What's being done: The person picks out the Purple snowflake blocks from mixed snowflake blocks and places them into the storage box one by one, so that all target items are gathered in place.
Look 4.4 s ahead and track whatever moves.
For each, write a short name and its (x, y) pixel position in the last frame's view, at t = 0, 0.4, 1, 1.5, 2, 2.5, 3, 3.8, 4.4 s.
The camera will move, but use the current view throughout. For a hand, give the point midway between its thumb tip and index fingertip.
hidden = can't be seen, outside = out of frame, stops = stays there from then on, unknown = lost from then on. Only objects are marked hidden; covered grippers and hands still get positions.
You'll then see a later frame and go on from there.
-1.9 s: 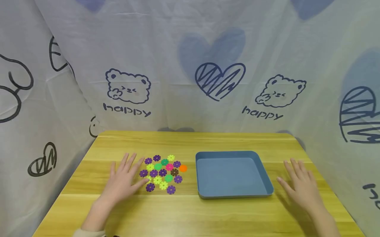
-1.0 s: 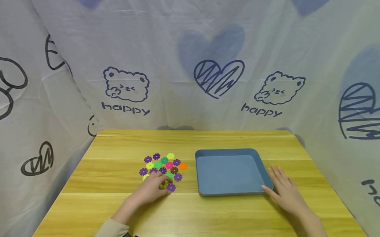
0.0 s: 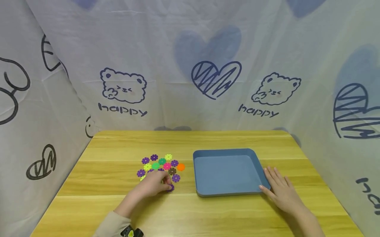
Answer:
purple snowflake block: (170, 188) (180, 177) (209, 163) (234, 157) (246, 159) (245, 159) stops
left hand: (171, 182) (179, 173) (205, 160) (228, 156) (241, 156) (238, 158) (238, 157) (209, 152) (179, 168)

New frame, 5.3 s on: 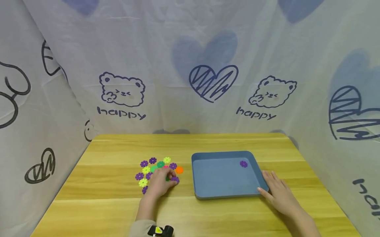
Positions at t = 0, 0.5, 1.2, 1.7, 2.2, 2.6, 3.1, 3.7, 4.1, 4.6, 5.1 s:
purple snowflake block: (175, 180) (174, 174) (204, 163) (228, 160) (236, 162) (233, 163) stops
left hand: (176, 176) (173, 171) (202, 161) (224, 158) (232, 157) (231, 157) (229, 160) (231, 157) (223, 156) (203, 160) (169, 172)

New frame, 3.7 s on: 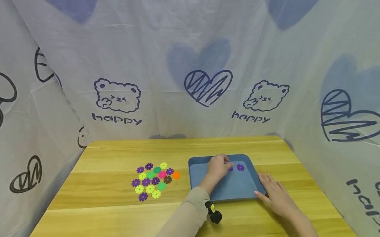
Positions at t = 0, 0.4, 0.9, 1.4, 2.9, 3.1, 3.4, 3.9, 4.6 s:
purple snowflake block: (143, 197) (143, 197) (143, 197) hidden (142, 195) (142, 195) (143, 192) (162, 177) (201, 165)
left hand: (227, 160) (220, 159) (200, 164) (165, 176) (145, 192) (145, 192) (144, 188) (161, 174) (198, 163)

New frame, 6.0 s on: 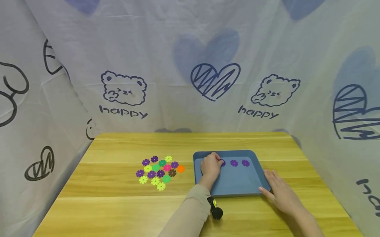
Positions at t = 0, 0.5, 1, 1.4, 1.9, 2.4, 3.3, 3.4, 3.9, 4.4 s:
purple snowflake block: (140, 173) (140, 173) (140, 173) (140, 173) (140, 173) (140, 173) (139, 172) (138, 172) (146, 162) (177, 157)
left hand: (218, 159) (220, 157) (216, 152) (200, 151) (169, 153) (145, 161) (142, 167) (141, 167) (148, 160) (177, 155)

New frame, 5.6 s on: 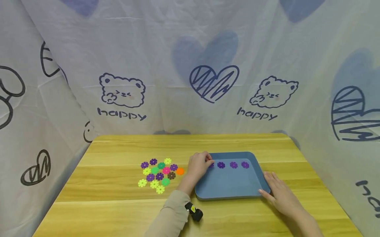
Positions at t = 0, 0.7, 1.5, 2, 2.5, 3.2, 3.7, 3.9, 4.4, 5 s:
purple snowflake block: (144, 165) (144, 165) (144, 165) (144, 165) (144, 164) (143, 163) (161, 154) (177, 152) (221, 159) (242, 170)
left hand: (210, 158) (208, 159) (178, 155) (148, 158) (147, 159) (147, 158) (162, 148) (177, 147) (219, 154) (240, 164)

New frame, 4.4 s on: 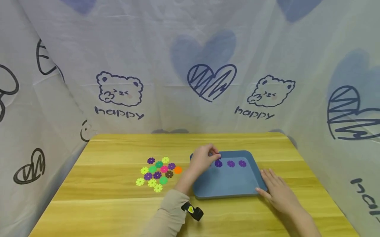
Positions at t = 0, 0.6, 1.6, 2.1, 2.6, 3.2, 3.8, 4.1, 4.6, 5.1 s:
purple snowflake block: (218, 157) (239, 168) (246, 175) stops
purple snowflake block: (148, 176) (148, 176) (148, 176) (148, 176) (148, 176) (148, 176) (149, 175) (149, 175) (150, 171) (175, 163)
left hand: (216, 153) (237, 163) (243, 169) (236, 161) (205, 156) (161, 163) (150, 172) (150, 172) (151, 169) (175, 161)

